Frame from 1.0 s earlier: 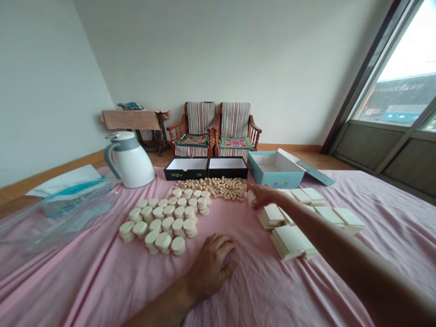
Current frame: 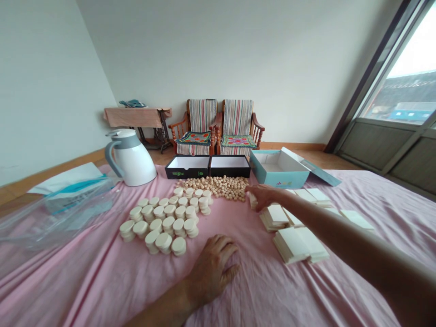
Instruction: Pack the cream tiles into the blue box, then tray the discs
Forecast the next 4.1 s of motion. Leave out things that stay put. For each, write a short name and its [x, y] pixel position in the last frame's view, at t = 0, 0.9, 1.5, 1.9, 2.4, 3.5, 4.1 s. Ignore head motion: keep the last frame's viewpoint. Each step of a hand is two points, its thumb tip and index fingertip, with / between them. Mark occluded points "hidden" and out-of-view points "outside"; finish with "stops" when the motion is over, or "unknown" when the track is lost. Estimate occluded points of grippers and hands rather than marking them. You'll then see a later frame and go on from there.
stack of cream square tiles: [253, 199] [267, 186] [353, 253] [347, 256] [359, 257] stops
right hand: [259, 211]/[246, 194] [272, 197]/[261, 182] [368, 271]/[334, 241] [356, 274]/[318, 231] [333, 253]/[309, 222] [289, 261]/[288, 257] [260, 239]/[266, 229]

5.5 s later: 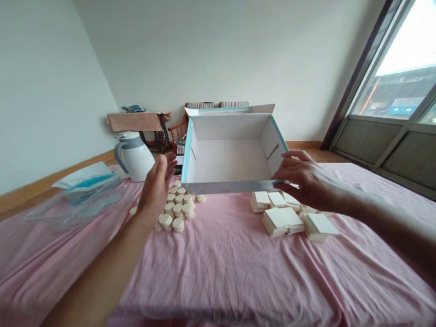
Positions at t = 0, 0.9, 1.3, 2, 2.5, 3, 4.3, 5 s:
blue shoebox with hinged lid: [233, 156] [219, 223] [221, 243] [226, 240] [221, 240] [222, 236] [223, 235] [223, 218]
right hand: [275, 185]/[275, 189] [283, 258]/[291, 278] [282, 280]/[289, 301] unknown

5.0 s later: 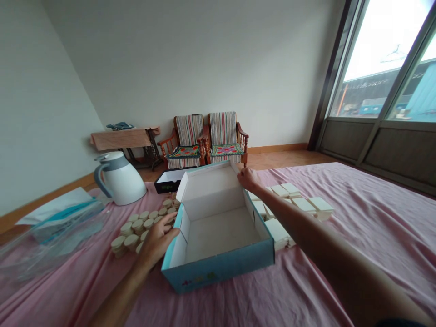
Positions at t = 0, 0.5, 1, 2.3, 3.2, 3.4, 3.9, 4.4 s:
stack of cream square tiles: [277, 233] [277, 233] [277, 233] [274, 238] hidden hidden [213, 209] [189, 228]
left hand: [182, 229]/[179, 213] [178, 227]/[176, 211] [184, 223]/[180, 207] [155, 237]/[153, 228] [152, 218]/[155, 212] [154, 222]/[158, 215] [152, 226]/[157, 218] [152, 235]/[157, 224]

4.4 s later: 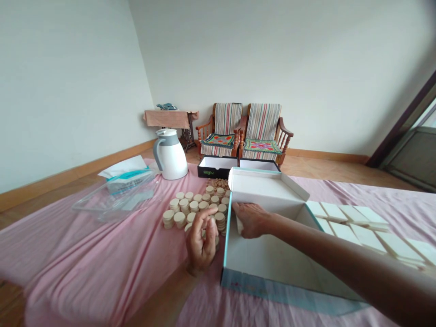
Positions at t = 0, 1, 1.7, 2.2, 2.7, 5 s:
blue shoebox with hinged lid: [283, 258] [279, 249] [278, 249] [277, 249] [277, 246] [278, 244]
stack of cream square tiles: [240, 223] [242, 217] [240, 216] [238, 212] stops
stack of cream square tiles: [373, 266] [373, 266] [373, 266] [373, 266] [373, 266] [373, 277]
left hand: [212, 221]/[216, 211] [231, 227]/[233, 216] [231, 227]/[234, 215] [231, 227]/[233, 215] [231, 227]/[232, 213] [231, 223]/[231, 212]
right hand: [243, 234]/[235, 215] [244, 233]/[245, 226] [253, 243]/[240, 236] [255, 223]/[248, 222] unknown

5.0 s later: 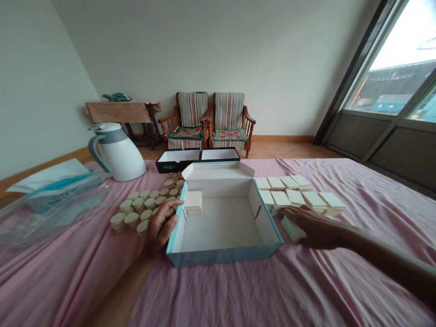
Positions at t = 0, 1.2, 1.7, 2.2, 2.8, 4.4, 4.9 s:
stack of cream square tiles: [293, 228] [210, 207] [210, 203] stops
right hand: [297, 241]/[279, 218] [218, 215]/[213, 197] [225, 229]/[215, 227] [225, 207]/[220, 205] [266, 195]/[254, 192] [322, 245]/[299, 215] unknown

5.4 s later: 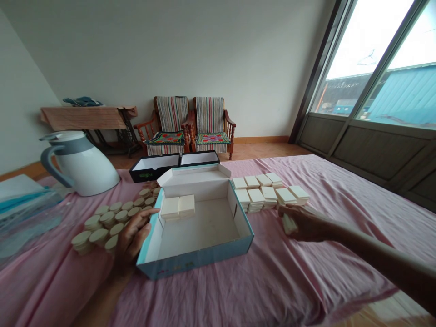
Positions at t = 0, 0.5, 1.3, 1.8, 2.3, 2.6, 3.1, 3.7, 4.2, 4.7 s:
stack of cream square tiles: [278, 202] [273, 190] [199, 208] [202, 206] [205, 204] [206, 203] [206, 203] [199, 203] [191, 205] [195, 204]

